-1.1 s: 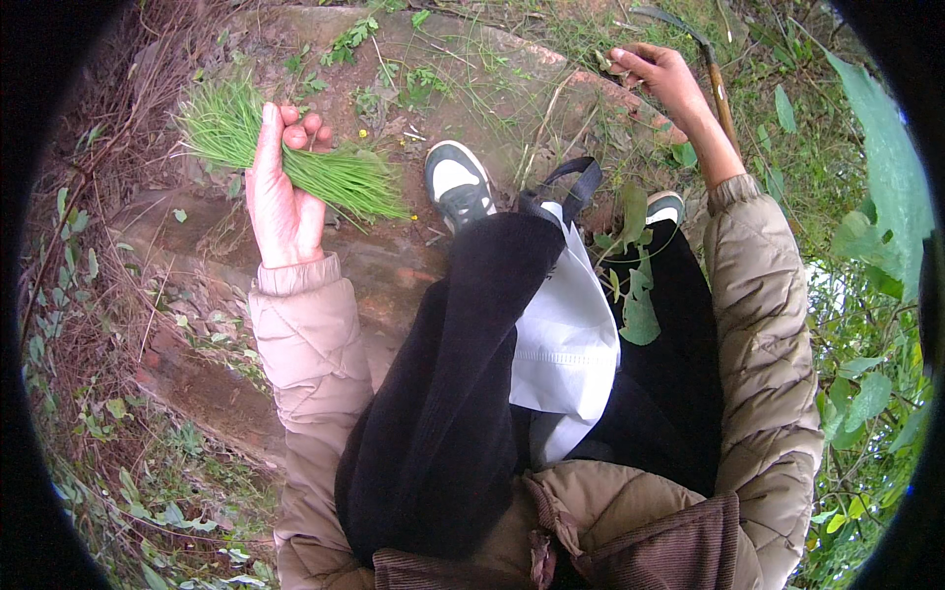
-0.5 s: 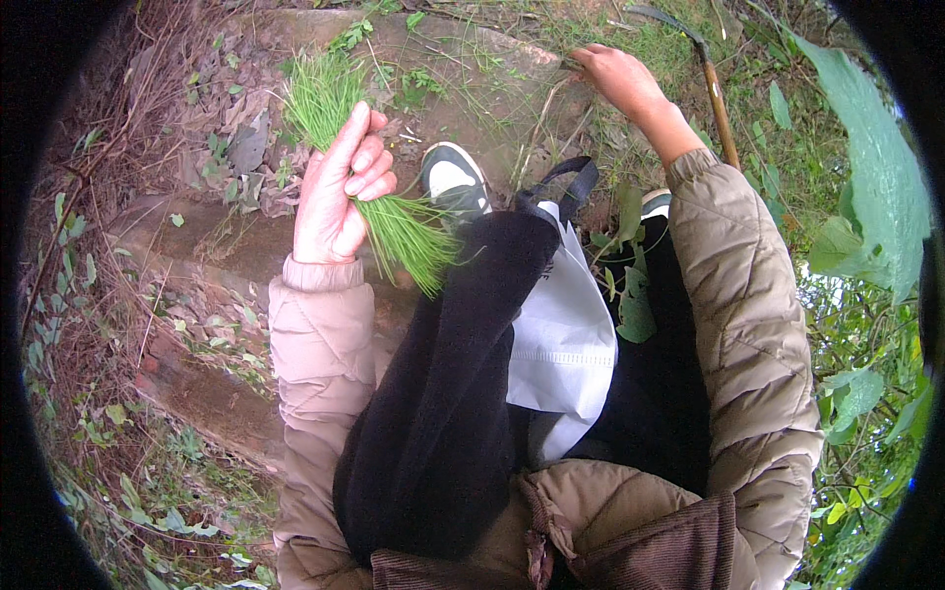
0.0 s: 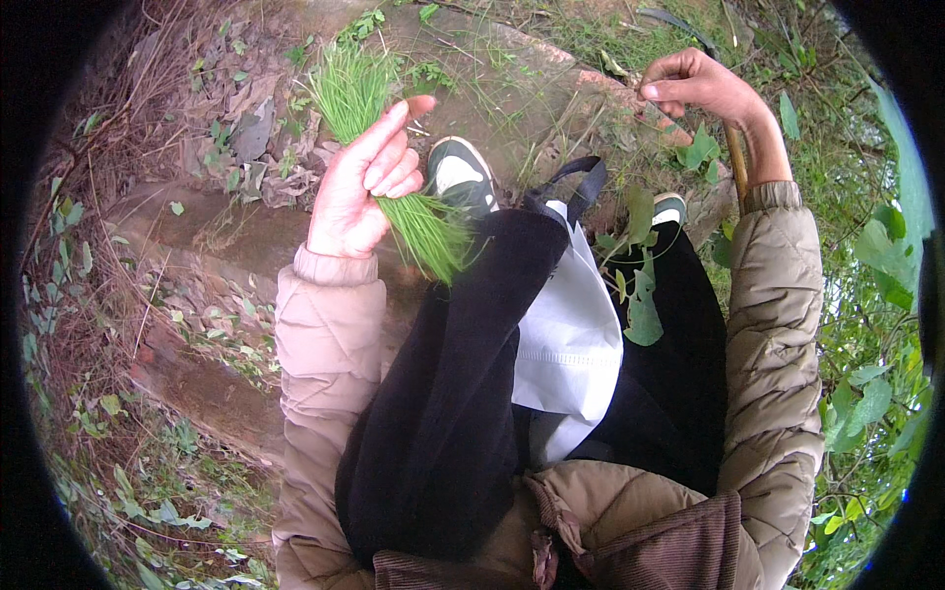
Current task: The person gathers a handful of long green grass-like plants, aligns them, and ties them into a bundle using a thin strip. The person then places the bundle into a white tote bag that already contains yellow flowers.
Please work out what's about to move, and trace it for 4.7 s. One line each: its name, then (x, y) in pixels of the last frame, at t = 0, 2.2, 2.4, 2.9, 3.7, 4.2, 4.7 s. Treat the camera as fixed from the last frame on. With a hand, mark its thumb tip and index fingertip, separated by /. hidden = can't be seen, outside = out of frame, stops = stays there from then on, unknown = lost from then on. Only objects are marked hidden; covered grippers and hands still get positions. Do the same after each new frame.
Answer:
bundle of long green grass: (388, 170) (394, 166) (396, 165) (420, 166) (381, 161) (380, 141) (426, 153)
left hand: (392, 108)/(427, 107) (396, 105)/(433, 113) (402, 107)/(438, 114) (427, 103)/(455, 106) (391, 103)/(426, 109) (406, 106)/(422, 107) (462, 123)/(455, 127)
right hand: (645, 95)/(647, 102) (682, 21)/(677, 13) (666, 13)/(657, 2) (463, 200)/(450, 177) (616, 136)/(629, 129) (658, 94)/(648, 86) (564, 91)/(555, 82)

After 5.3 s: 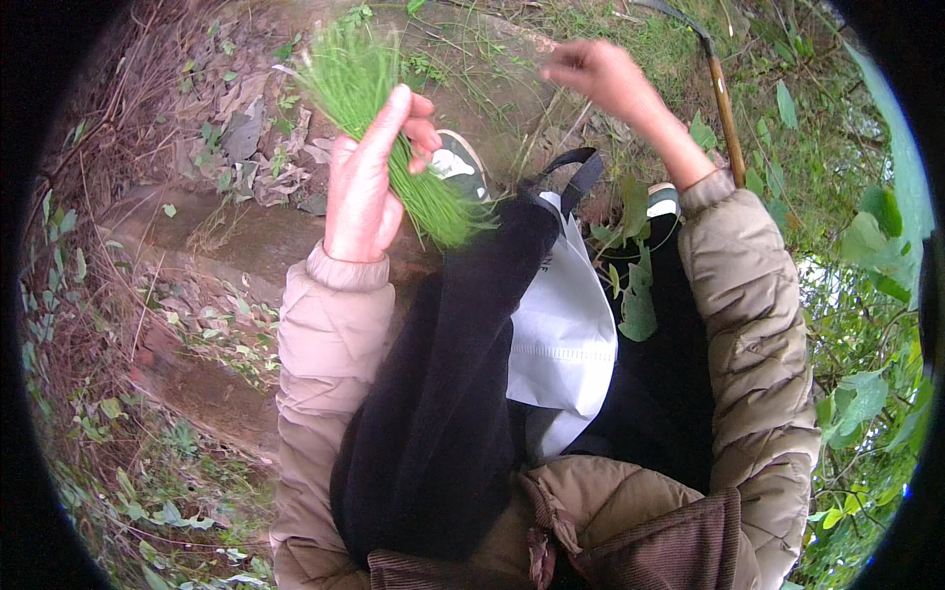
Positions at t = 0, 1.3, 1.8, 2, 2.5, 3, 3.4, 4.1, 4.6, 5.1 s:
bundle of long green grass: (394, 150) (392, 169) (383, 166) (398, 169) (326, 163) (310, 163) (346, 169) (390, 190) (339, 174) (288, 169)
left hand: (399, 91)/(427, 106) (405, 108)/(425, 110) (395, 107)/(415, 101) (404, 104)/(432, 94) (310, 102)/(334, 101) (296, 117)/(316, 122) (325, 109)/(346, 114) (386, 118)/(400, 129) (341, 122)/(375, 134) (272, 132)/(310, 126)
right hand: (533, 75)/(546, 69) (497, 92)/(512, 105) (494, 101)/(513, 100) (477, 124)/(491, 126) (548, 98)/(544, 90) outside outside (460, 187)/(436, 182) (512, 99)/(520, 82) (496, 94)/(502, 89)

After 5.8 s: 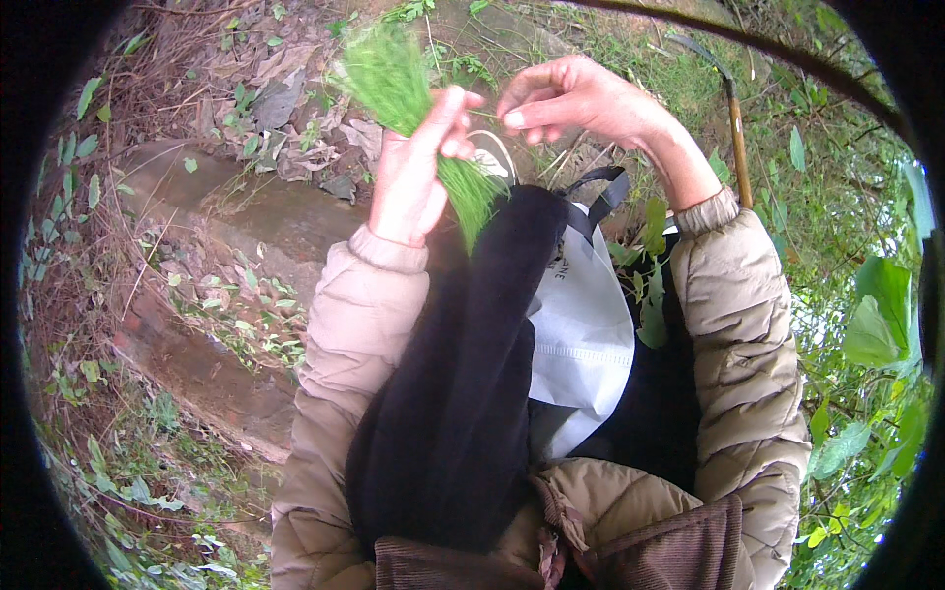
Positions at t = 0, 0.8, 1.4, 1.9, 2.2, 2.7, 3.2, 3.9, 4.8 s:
bundle of long green grass: (428, 139) (400, 150) (425, 149) (356, 138) (329, 147) (353, 140) (361, 455) hidden (893, 354)
left hand: (447, 93)/(463, 97) (394, 93)/(422, 100) (443, 95)/(463, 90) (323, 86)/(344, 115) (244, 115)/(269, 136) (288, 92)/(319, 121) (244, 464)/(300, 460) unknown
right hand: (516, 119)/(506, 118) (518, 97)/(534, 89) (520, 97)/(513, 97) (564, 97)/(559, 92) (610, 76)/(615, 64) (447, 142)/(434, 60) (416, 483)/(390, 396) unknown

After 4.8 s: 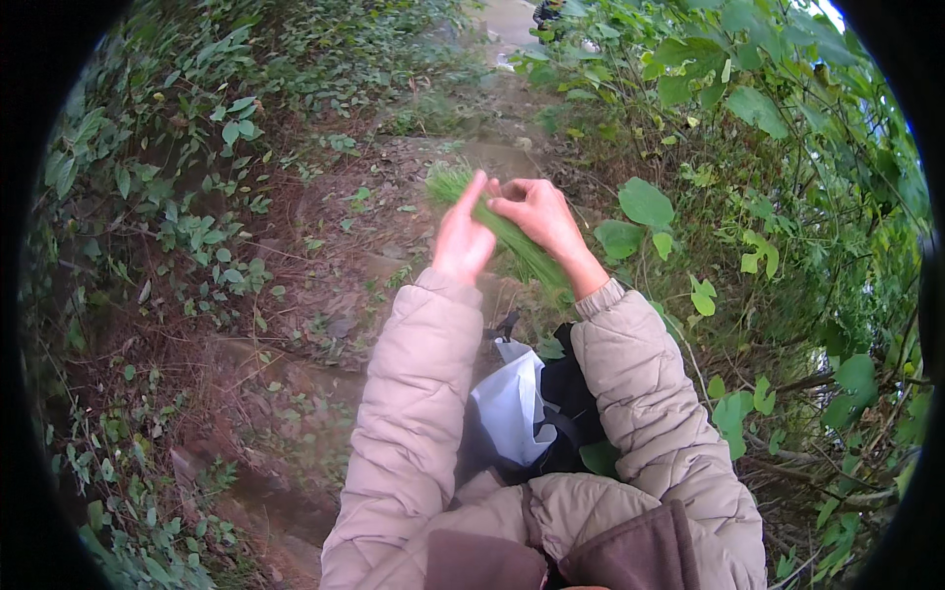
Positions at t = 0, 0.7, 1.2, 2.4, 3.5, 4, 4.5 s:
bundle of long green grass: (495, 218) (509, 232) (506, 235) (469, 237) (516, 239) (519, 238) (514, 251)
left hand: (474, 175)/(483, 178) (516, 205)/(515, 196) (509, 199)/(513, 195) (471, 191)/(468, 192) (498, 175)/(518, 186) (492, 220)/(496, 223) (497, 235)/(490, 235)
right hand: (495, 204)/(501, 198) (535, 197)/(535, 196) (532, 196)/(515, 199) (587, 167)/(571, 165) (512, 230)/(520, 219) (516, 223)/(518, 220) (505, 234)/(516, 229)

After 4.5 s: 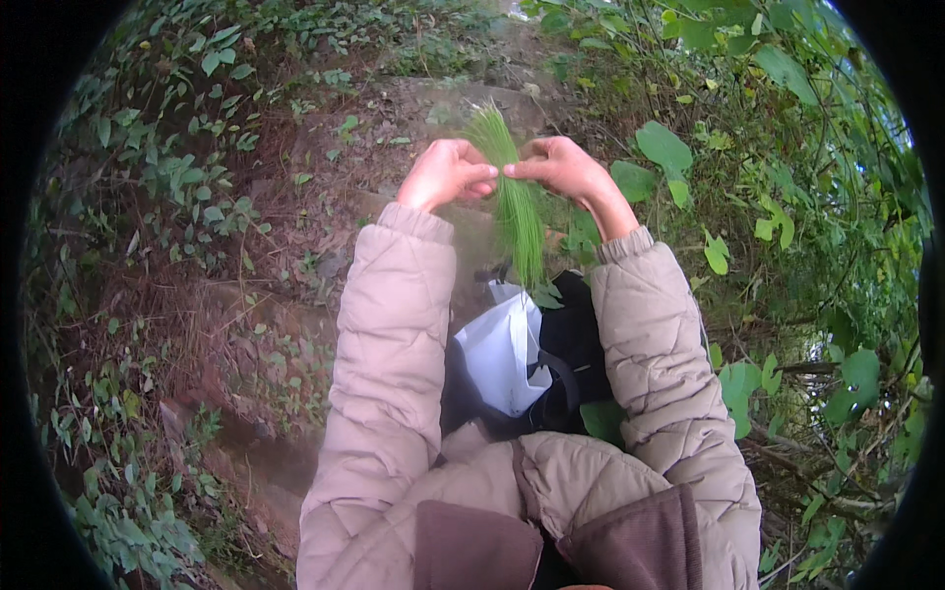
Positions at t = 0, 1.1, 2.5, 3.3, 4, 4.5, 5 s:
bundle of long green grass: (512, 189) (507, 349) stops
left hand: (495, 171)/(487, 171) (478, 337)/(472, 323) (492, 312)/(505, 321) (498, 328)/(501, 318) stops
right hand: (503, 170)/(516, 167) (542, 336)/(544, 317) (518, 351)/(513, 331) (516, 322)/(522, 312) (512, 305)/(521, 302) (519, 322)/(530, 286) (502, 349)/(525, 323)

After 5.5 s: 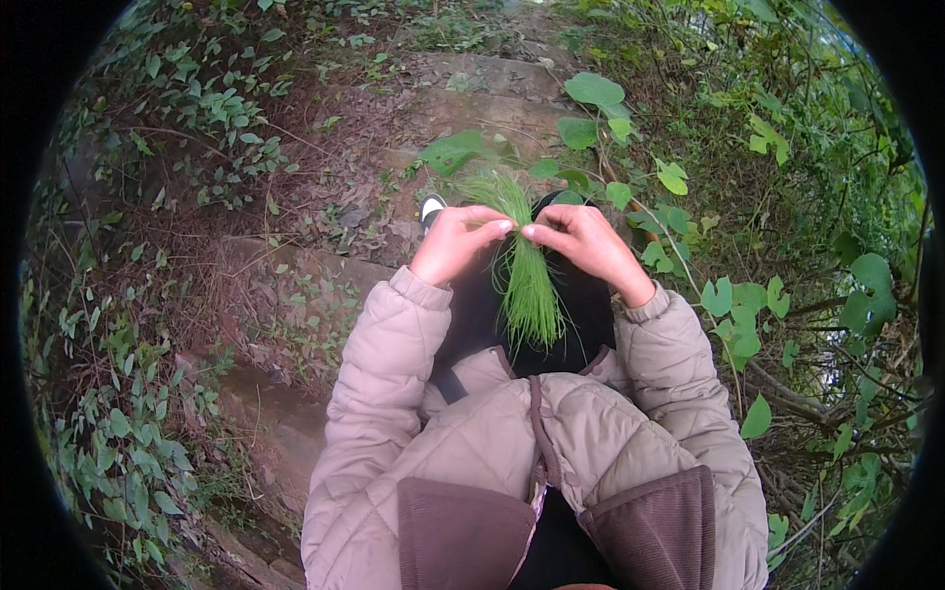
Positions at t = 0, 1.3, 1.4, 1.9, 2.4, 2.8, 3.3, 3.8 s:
thin green grass strip: (518, 227) (513, 239) (513, 238) (533, 232) (542, 220) (526, 221) (510, 235) (510, 240)
left hand: (505, 227)/(508, 226) (476, 229)/(478, 225) (476, 228)/(479, 226) (525, 244)/(529, 227) (529, 239)/(524, 226) (518, 236)/(514, 222) (501, 228)/(497, 221) (502, 235)/(496, 227)
right hand: (528, 232)/(545, 235) (540, 248)/(553, 245) (540, 248)/(553, 243) (540, 242)/(555, 233) (578, 191)/(571, 178) (535, 233)/(533, 219) (532, 246)/(526, 233) (533, 260)/(521, 250)

